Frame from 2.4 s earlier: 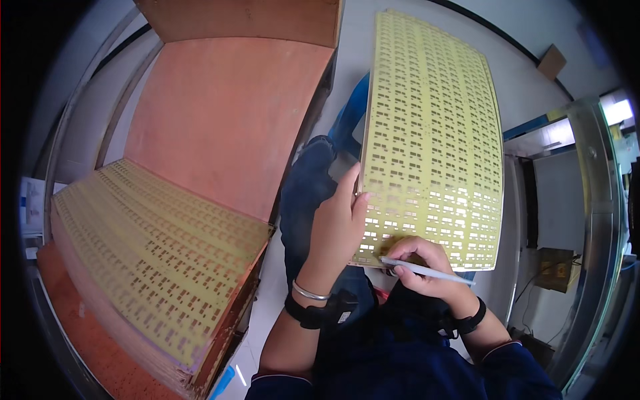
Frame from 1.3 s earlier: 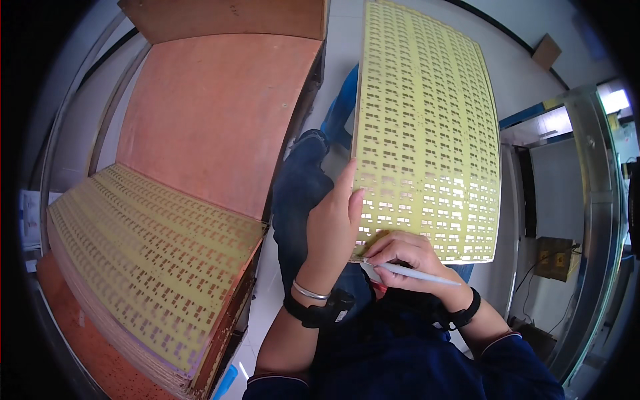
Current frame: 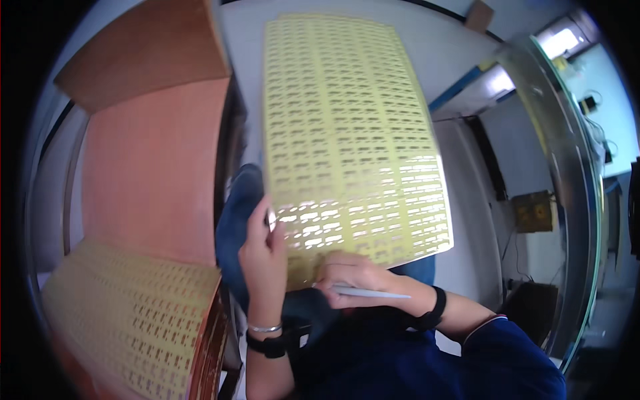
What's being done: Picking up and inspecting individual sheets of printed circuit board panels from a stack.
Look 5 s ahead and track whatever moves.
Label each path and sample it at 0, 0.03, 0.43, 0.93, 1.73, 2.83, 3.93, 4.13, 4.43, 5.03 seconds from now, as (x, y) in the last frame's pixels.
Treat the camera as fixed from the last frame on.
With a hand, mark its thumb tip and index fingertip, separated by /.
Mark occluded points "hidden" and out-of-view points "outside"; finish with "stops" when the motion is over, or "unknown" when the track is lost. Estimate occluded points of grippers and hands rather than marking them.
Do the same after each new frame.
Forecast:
yellow circuit board panel: (348, 145) (353, 141) (362, 146) (364, 149) (398, 144) (349, 126) (351, 145) (350, 147) (343, 146) (339, 151)
white pen-shaped craft knife: (364, 292) (365, 289) (360, 292) (484, 246) (526, 252) (402, 308) (371, 301) (375, 295) (376, 299) (373, 301)
left hand: (281, 225)/(267, 201) (281, 225)/(268, 200) (275, 224)/(265, 200) (262, 235)/(256, 211) (368, 266)/(382, 239) (254, 235)/(249, 205) (273, 215)/(276, 198) stops
right hand: (324, 289)/(328, 287) (324, 288)/(328, 286) (325, 289)/(325, 283) (464, 216)/(459, 212) (514, 216)/(503, 194) (363, 313)/(359, 305) (335, 289)/(342, 286) (336, 290)/(344, 286) (340, 289)/(345, 285) (337, 285)/(342, 283)

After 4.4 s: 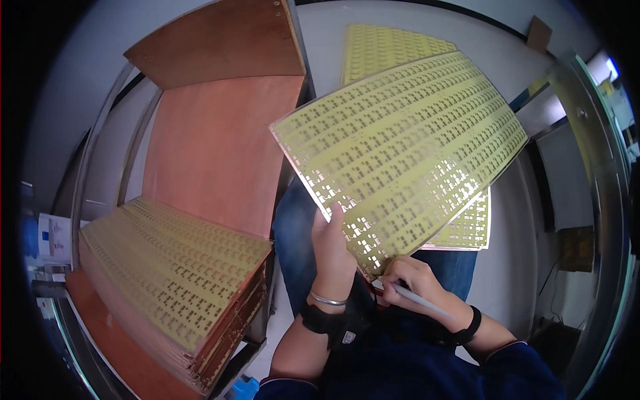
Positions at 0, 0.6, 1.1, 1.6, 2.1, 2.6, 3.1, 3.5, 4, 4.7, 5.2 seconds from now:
yellow circuit board panel: (405, 150) (398, 155) (397, 157) (401, 148) (436, 158) (440, 160) (403, 103) (381, 107) (381, 113) (383, 144) (371, 147)
white pen-shaped craft knife: (415, 298) (412, 298) (415, 294) (512, 246) (540, 233) (540, 255) (512, 247) (545, 255) (541, 255) (547, 250) (537, 246)
left hand: (335, 203)/(339, 192) (339, 202)/(342, 189) (338, 204)/(342, 192) (339, 209)/(339, 187) (317, 245)/(318, 216) (262, 252)/(291, 220) (290, 251)/(290, 222) (247, 249)/(252, 228) (244, 246)/(249, 224) (259, 269)/(259, 247) (313, 285)/(300, 245)
right hand: (383, 283)/(388, 279) (381, 278)/(386, 276) (382, 286)/(387, 283) (512, 212)/(506, 198) (539, 210)/(524, 195) (540, 216)/(530, 198) (505, 214)/(491, 186) (537, 226)/(525, 191) (532, 226)/(519, 195) (535, 216)/(526, 209) (528, 221)/(524, 219)

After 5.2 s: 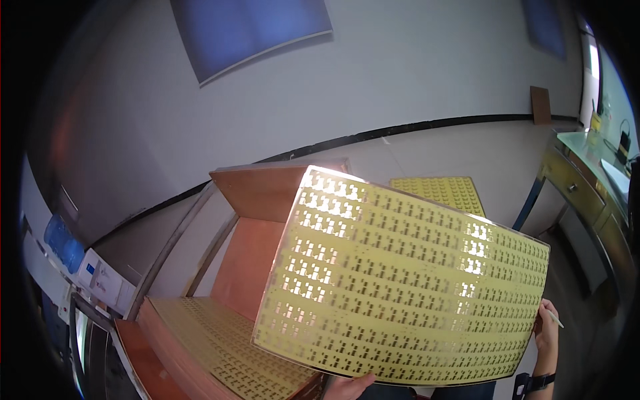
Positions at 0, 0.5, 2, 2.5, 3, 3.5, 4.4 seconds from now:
yellow circuit board panel: (410, 285) (414, 281) (232, 345) (251, 345) stops
yellow circuit board panel: (442, 192) (442, 192) (442, 192) (442, 192) (448, 266) (454, 273) (482, 280)
white pen-shaped craft knife: (553, 318) (555, 315) (319, 375) (474, 331) (497, 333) (520, 330) (553, 331)
left hand: (369, 376)/(361, 351) (397, 374)/(398, 356) (412, 380)/(427, 367) (377, 351)/(388, 346) (377, 327)/(379, 320) (372, 313)/(377, 308) (388, 339)/(383, 323)
right hand: (542, 302)/(538, 303) (544, 304)/(540, 303) (304, 373)/(290, 358) (459, 310)/(451, 305) (498, 320)/(499, 308) (510, 316)/(510, 303) (541, 322)/(540, 304)

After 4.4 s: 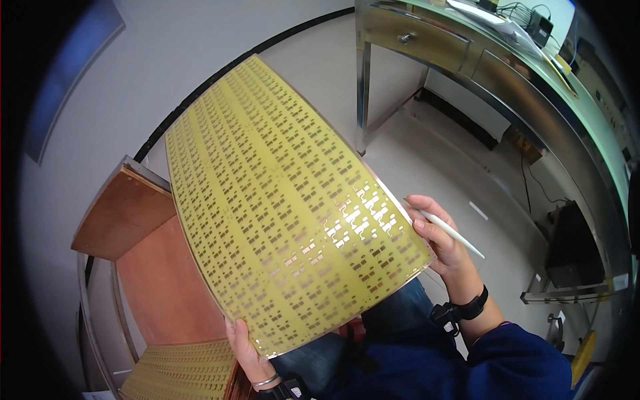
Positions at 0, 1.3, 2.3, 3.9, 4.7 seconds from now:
yellow circuit board panel: (285, 210) (262, 158) (272, 206) (313, 184) (307, 181)
white pen-shaped craft knife: (448, 229) (407, 226) (462, 200) (471, 219) (503, 175)
left hand: (239, 318)/(232, 300) (224, 330)/(226, 312) (204, 349)/(204, 333) (219, 342)/(226, 326) (187, 323)/(197, 305)
right hand: (418, 224)/(406, 198) (368, 219)/(345, 198) (430, 172)/(422, 152) (437, 202)/(421, 177) (474, 158)/(453, 155)

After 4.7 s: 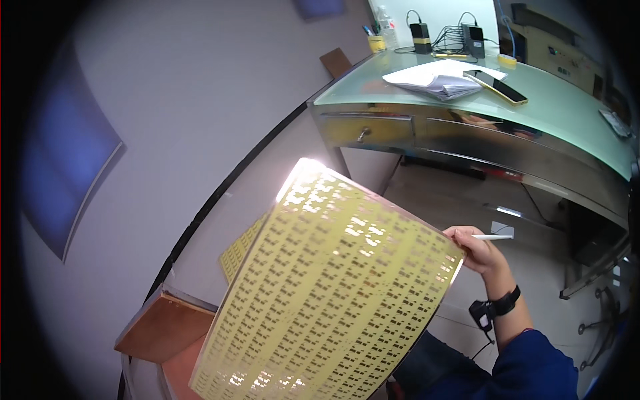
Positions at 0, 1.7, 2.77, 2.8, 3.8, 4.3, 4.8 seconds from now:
yellow circuit board panel: (320, 300) (244, 344) (247, 343) (247, 343) (249, 335) (247, 333) (247, 314)
white pen-shaped craft knife: (488, 237) (402, 284) (407, 291) (407, 290) (401, 299) (404, 300) (388, 328)
left hand: outside outside outside outside outside outside (305, 395)/(297, 381)
right hand: (456, 235)/(438, 239) (370, 284)/(363, 271) (377, 290)/(365, 280) (377, 289)/(365, 279) (375, 298)/(363, 292) (375, 299)/(360, 292) (352, 323)/(339, 310)

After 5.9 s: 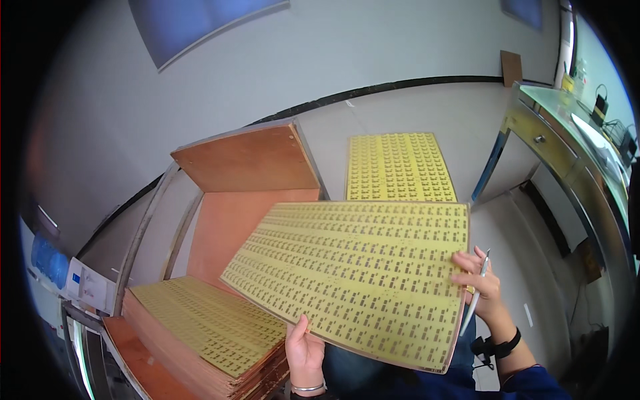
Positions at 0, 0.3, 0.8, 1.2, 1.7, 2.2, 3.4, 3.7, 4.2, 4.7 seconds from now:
yellow circuit board panel: (355, 272) (336, 250) (352, 214) (350, 219) (343, 228) (339, 227) (352, 225) (341, 230) (326, 228) (400, 235)
white pen-shaped craft knife: (476, 295) (500, 288) (483, 291) (486, 283) (503, 276) (494, 284) (493, 288) (482, 289) (462, 296) (518, 270)
left hand: (303, 314)/(301, 298) (297, 319)/(289, 298) (326, 305)/(323, 281) (331, 314)/(331, 294) (296, 315)/(312, 298) (278, 314)/(295, 299) (255, 323)/(264, 303) (257, 362)/(274, 331) (301, 345)/(290, 320) (277, 318)/(286, 294)
right hand: (454, 291)/(452, 283) (479, 271)/(471, 257) (465, 260)/(454, 245) (461, 260)/(450, 251) (482, 252)/(472, 241) (473, 261)/(465, 249) (471, 267)/(457, 256) (454, 279)/(440, 268) (438, 290)/(417, 280) (500, 244)/(486, 231)

